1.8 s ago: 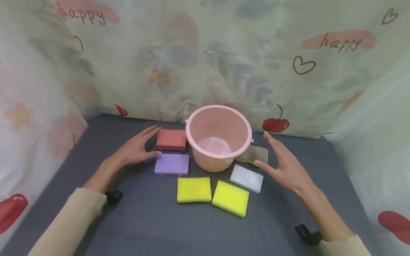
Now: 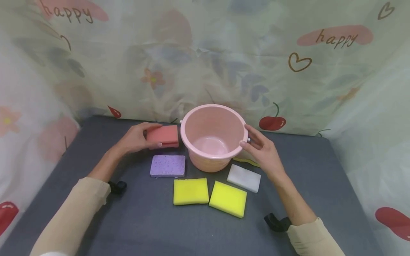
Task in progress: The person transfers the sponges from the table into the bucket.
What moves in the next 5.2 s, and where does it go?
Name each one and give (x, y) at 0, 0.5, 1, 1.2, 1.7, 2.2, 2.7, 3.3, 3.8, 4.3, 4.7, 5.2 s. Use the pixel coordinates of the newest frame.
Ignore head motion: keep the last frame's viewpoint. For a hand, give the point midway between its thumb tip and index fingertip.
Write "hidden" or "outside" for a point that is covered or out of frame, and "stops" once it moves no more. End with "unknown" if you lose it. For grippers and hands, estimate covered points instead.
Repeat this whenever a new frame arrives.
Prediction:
red sponge: (163, 137) (155, 130) (156, 119) (158, 116) (173, 110) (189, 111) (205, 116) (213, 119) (218, 125) (218, 127) (218, 128) (212, 145)
left hand: (163, 134) (156, 126) (155, 117) (157, 113) (172, 110) (188, 110) (204, 115) (212, 118) (217, 124) (217, 125) (217, 127) (219, 118)

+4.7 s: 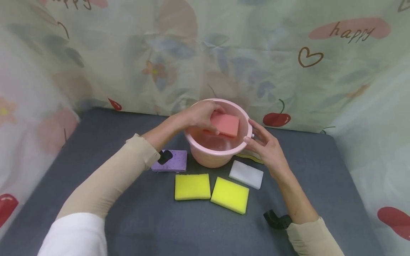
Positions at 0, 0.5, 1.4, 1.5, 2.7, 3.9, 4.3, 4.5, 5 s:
red sponge: (222, 124) (220, 144) stops
purple sponge: (169, 161) (169, 161) (169, 161) (169, 161) (169, 161) (170, 162) (166, 154) (163, 149) (158, 138)
left hand: (221, 123) (223, 114) (198, 108) (194, 109) (172, 148) (175, 161) (170, 153) (167, 148) (163, 136)

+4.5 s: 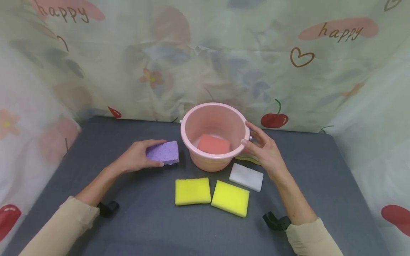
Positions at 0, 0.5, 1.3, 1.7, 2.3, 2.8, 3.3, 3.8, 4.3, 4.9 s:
purple sponge: (163, 153) (157, 143) (157, 123) (169, 117) (190, 114) (204, 119) (214, 129) (217, 136) (213, 147) (213, 147)
left hand: (167, 152) (162, 141) (161, 121) (173, 118) (193, 114) (206, 121) (214, 130) (217, 136) (216, 140) (213, 135)

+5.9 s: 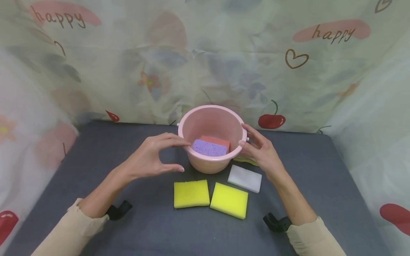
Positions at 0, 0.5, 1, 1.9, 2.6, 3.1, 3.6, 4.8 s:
yellow sponge: (192, 194) (192, 194) (192, 194) (192, 194) (190, 193) (189, 190) (193, 188) (198, 148)
left hand: (187, 157) (181, 170) (183, 183) (191, 193) (190, 191) (189, 189) (191, 187) (195, 151)

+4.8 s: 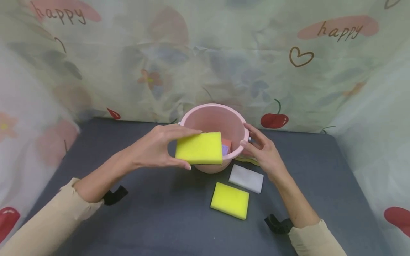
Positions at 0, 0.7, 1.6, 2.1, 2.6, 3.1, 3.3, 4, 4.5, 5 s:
yellow sponge: (199, 148) (208, 127) (217, 127) (214, 135) stops
left hand: (196, 150) (207, 128) (216, 129) (216, 127) (217, 143) (213, 164) (211, 173) (217, 193) (223, 194) (231, 202)

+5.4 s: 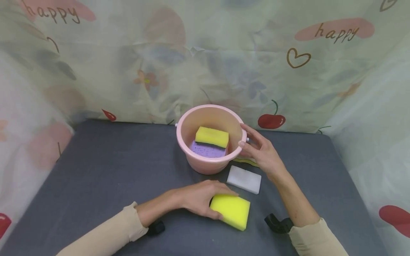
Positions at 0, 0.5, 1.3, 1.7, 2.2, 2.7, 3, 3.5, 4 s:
yellow sponge: (230, 211) (225, 207) (218, 169) (211, 147) (212, 134) (211, 135) (209, 147) stops
left hand: (230, 203) (226, 199) (216, 166) (210, 146) (209, 134) (210, 136) (210, 136) (202, 131) (193, 129)
right hand: (238, 135) (238, 134) (238, 135) (238, 134) (238, 135) (238, 135) (238, 134) (239, 135) (250, 135)

